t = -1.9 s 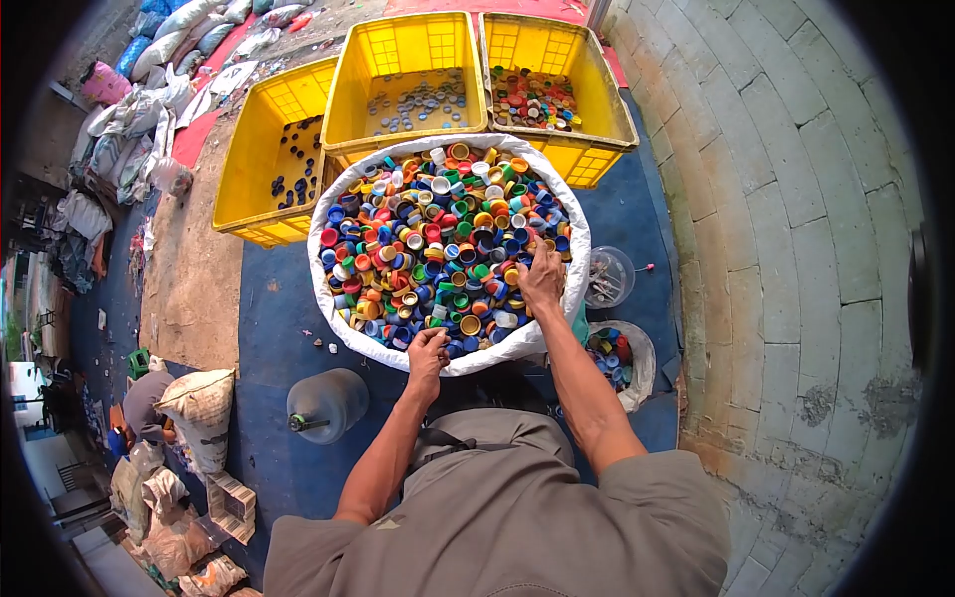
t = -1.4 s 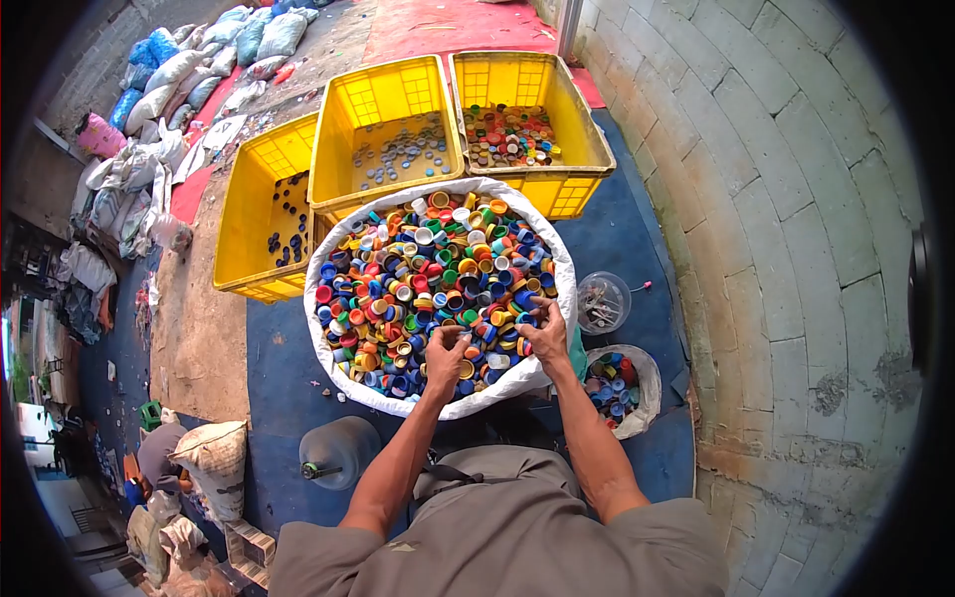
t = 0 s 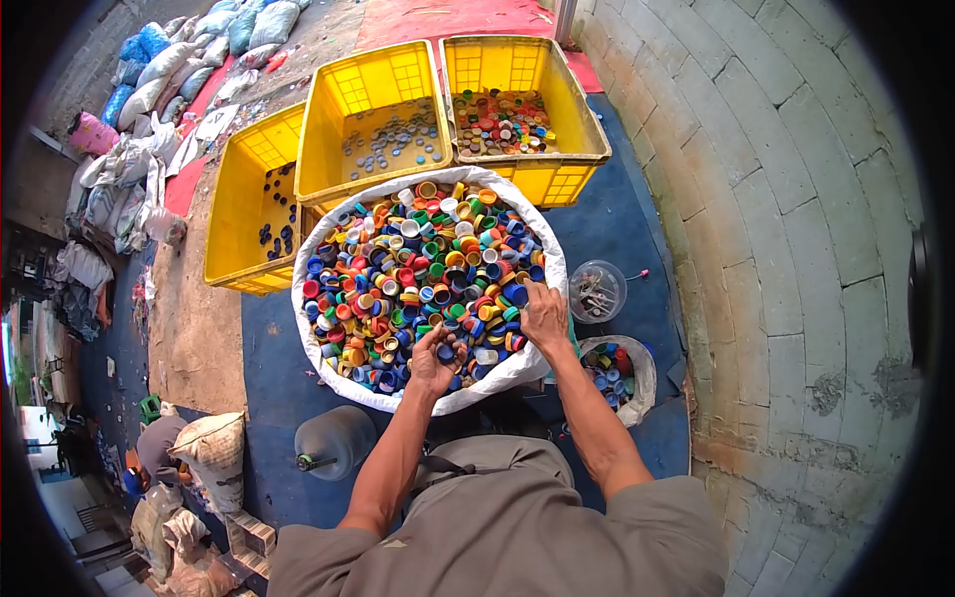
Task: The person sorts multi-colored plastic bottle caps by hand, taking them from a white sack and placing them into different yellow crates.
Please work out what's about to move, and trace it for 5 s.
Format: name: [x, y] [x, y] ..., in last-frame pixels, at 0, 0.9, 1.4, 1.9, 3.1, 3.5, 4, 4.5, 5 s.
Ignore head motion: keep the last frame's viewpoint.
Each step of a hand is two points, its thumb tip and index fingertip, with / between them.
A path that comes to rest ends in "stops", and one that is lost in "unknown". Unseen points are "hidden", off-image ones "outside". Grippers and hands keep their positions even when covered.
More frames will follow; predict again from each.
dark blue bottle caps: [445, 352] hidden hidden [374, 396] hidden hidden hidden hidden hidden
dark blue bottle caps: hidden [545, 342] [530, 343] [417, 374] hidden hidden hidden hidden hidden
left hand: [437, 324]/[445, 331] [500, 280]/[489, 252] [483, 267]/[484, 272] [357, 374]/[365, 369] [343, 362]/[329, 353] [358, 365]/[335, 345] [370, 337]/[362, 309] [371, 336]/[371, 309] [372, 348]/[354, 328]
right hand: [529, 311]/[529, 281] [551, 332]/[543, 323] [540, 331]/[526, 322] [429, 375]/[410, 360] [404, 396]/[402, 371] [426, 395]/[420, 368] [444, 397]/[439, 372] [449, 394]/[445, 369] [443, 389]/[437, 366]

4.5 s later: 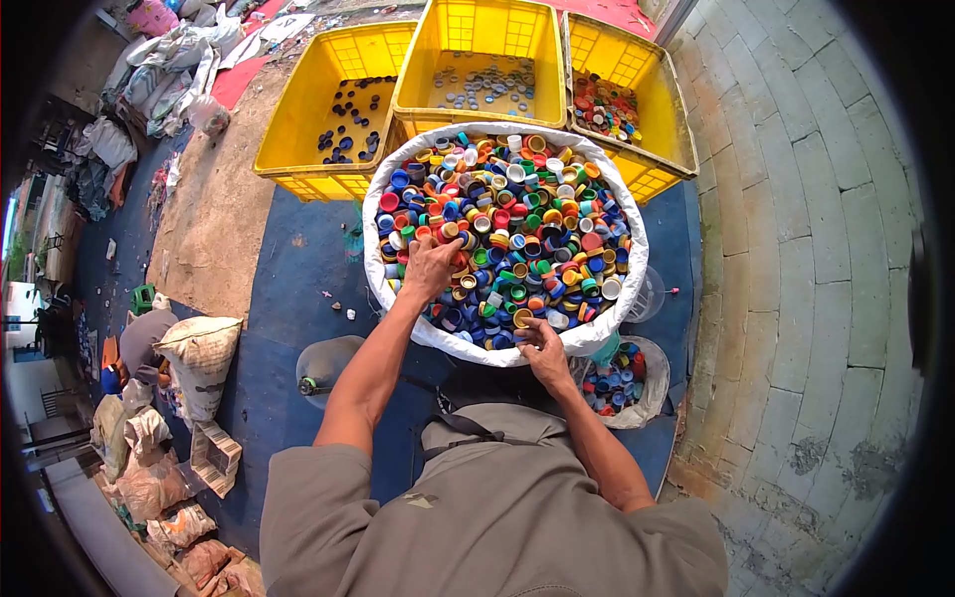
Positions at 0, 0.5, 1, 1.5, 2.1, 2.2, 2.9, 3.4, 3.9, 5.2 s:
red-orange bottle caps: hidden hidden [406, 333] [404, 346] hidden hidden hidden hidden hidden [496, 298]
orange bottle caps: hidden hidden hidden hidden hidden hidden [532, 333] [527, 339] hidden [566, 317]
left hand: [452, 268]/[463, 240] [454, 281]/[441, 254] [395, 315]/[402, 315] [396, 324]/[404, 324] [424, 313]/[420, 314] [437, 307]/[425, 302] [454, 289]/[444, 269] [456, 286]/[451, 270] [426, 292]/[420, 288] [494, 280]/[505, 277]
right hand: [524, 347]/[524, 321] [517, 341]/[515, 317] [433, 251]/[442, 220] [422, 242]/[426, 211] [444, 238]/[452, 209] [468, 250]/[480, 221] [534, 326]/[529, 311] [525, 331]/[520, 318] [476, 273]/[487, 260] [577, 321]/[566, 301]

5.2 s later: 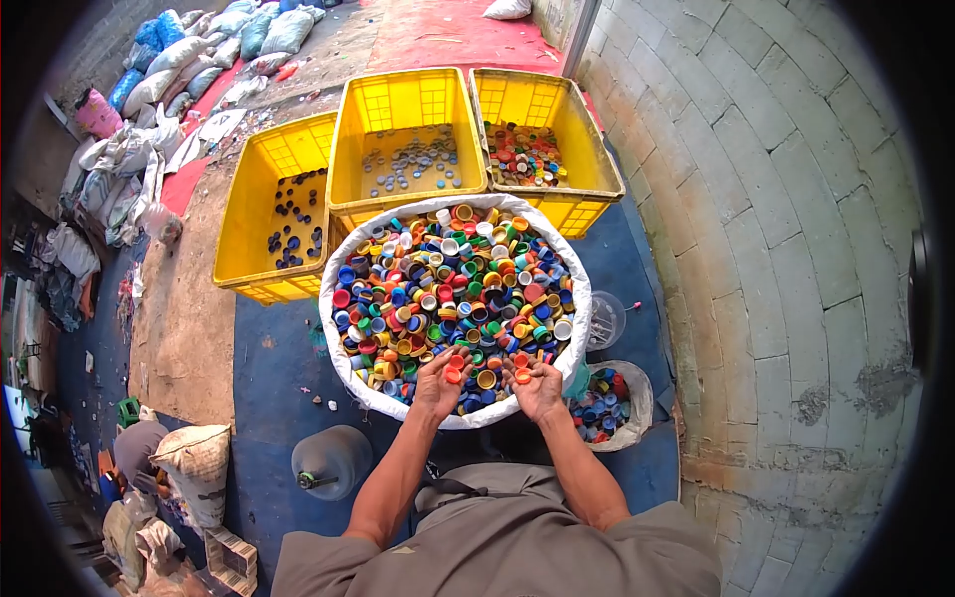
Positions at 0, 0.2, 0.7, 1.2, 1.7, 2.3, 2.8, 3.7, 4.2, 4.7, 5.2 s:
red-orange bottle caps: [454, 369] [482, 363] hidden hidden hidden hidden hidden hidden hidden hidden hidden
left hand: [447, 353]/[457, 347] [476, 350]/[485, 341] [513, 159]/[528, 174] [445, 358]/[446, 352] [473, 392]/[471, 388] [490, 359]/[496, 355] [475, 367]/[489, 366] [461, 355]/[450, 351] [434, 371]/[449, 370] [434, 380]/[445, 382] [457, 363]/[447, 359]
right hand: [533, 370]/[519, 354] [544, 375]/[537, 353] [606, 211]/[596, 189] [567, 347]/[566, 339] [553, 322]/[554, 295] [517, 354]/[518, 331] [495, 387]/[493, 360] [540, 350]/[533, 351] [525, 358]/[532, 341] [511, 354]/[518, 321] [522, 348]/[530, 331]

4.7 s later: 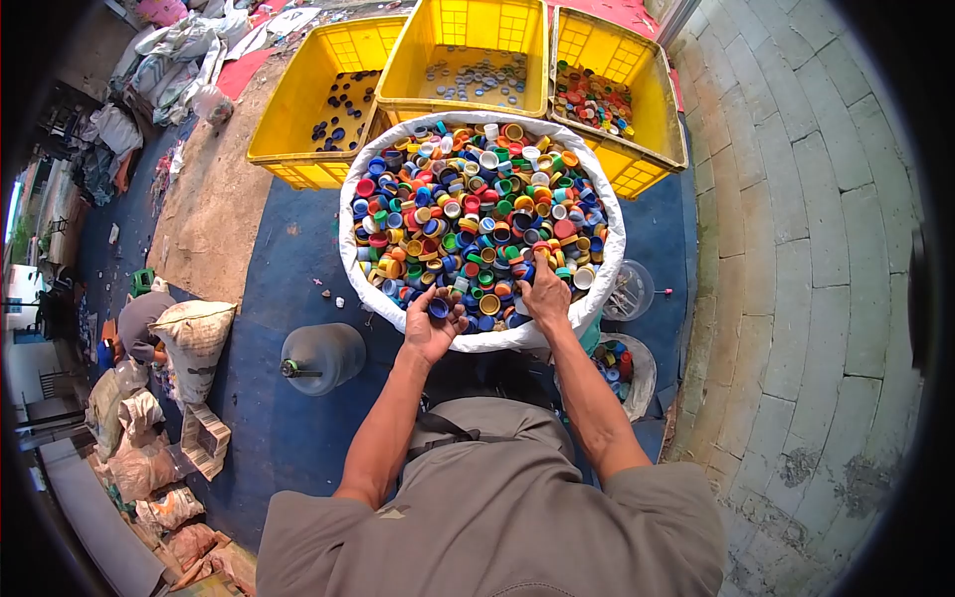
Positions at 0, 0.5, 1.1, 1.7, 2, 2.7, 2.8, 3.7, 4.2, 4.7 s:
blue bottle caps: hidden hidden [536, 318] [534, 323] [516, 308] [447, 287] [431, 271] hidden hidden hidden
dark blue bottle caps: [439, 307] hidden hidden hidden [435, 276] [385, 291] [372, 273] hidden hidden hidden
left hand: [432, 287]/[443, 291] [462, 277]/[453, 270] [466, 237]/[455, 224] [449, 235]/[448, 233] [427, 258]/[436, 250] [378, 284]/[385, 266] [366, 263]/[373, 250] [384, 276]/[375, 269] [453, 286]/[442, 266] [472, 264]/[479, 237]
right hand: [523, 285]/[539, 252] [534, 279]/[548, 266] [538, 303]/[536, 290] [534, 301]/[526, 288] [519, 308]/[511, 281] [461, 292]/[442, 268] [442, 271]/[428, 255] [488, 305]/[489, 278] [536, 320]/[533, 308] [547, 331]/[545, 319]

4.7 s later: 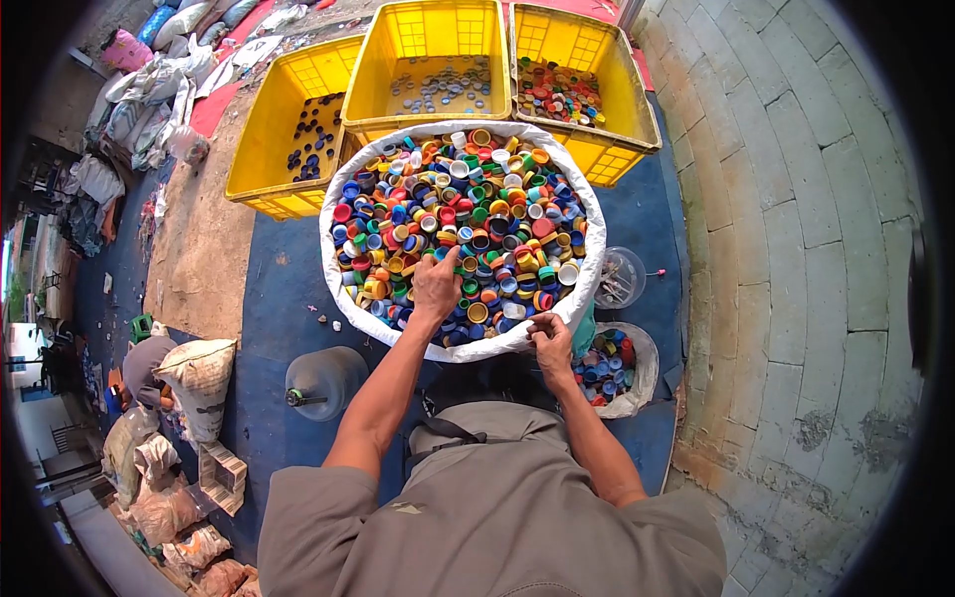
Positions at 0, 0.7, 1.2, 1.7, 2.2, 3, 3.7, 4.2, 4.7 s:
green bottle caps: hidden [433, 315] hidden hidden hidden hidden [452, 323] [469, 319] [482, 308]
green bottle caps: hidden hidden hidden hidden [533, 319] [538, 330] [546, 308] [553, 292] [539, 305]
left hand: [454, 275]/[457, 248] [428, 301]/[436, 292] [446, 314]/[441, 312] [455, 312]/[447, 309] [469, 293]/[465, 275] [461, 282]/[455, 275] [455, 303]/[467, 294] [473, 296]/[479, 287] [463, 282]/[489, 279]
right hand: [536, 332]/[533, 320] [495, 252]/[503, 243] [495, 265]/[492, 237] [495, 264]/[496, 234] [546, 314]/[537, 292] [531, 312]/[536, 300] [541, 282]/[558, 271] [560, 274]/[549, 271] [550, 296]/[537, 282]

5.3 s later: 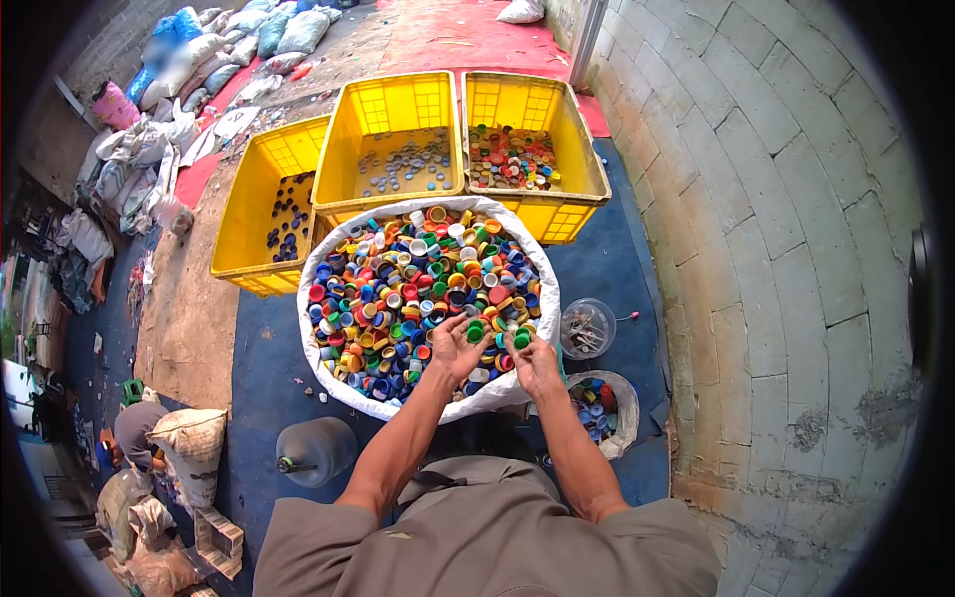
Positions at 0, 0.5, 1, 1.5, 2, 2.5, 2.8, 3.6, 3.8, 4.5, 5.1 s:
left hand: [461, 315]/[480, 314] [442, 224]/[464, 226] [403, 373]/[411, 377] [419, 392]/[417, 392] [420, 382]/[409, 379] [429, 359]/[410, 341] [426, 357]/[414, 345] [397, 375]/[401, 378] [394, 386]/[398, 390] [422, 384]/[420, 389] [409, 370]/[416, 376]
right hand: [522, 349]/[515, 328] [557, 262]/[557, 250] [513, 382]/[509, 375] [461, 343]/[458, 316] [461, 340]/[463, 315] [490, 365]/[486, 356] [488, 374]/[483, 367] [457, 340]/[466, 325] [447, 332]/[453, 305] [451, 330]/[454, 309] [435, 346]/[437, 327]

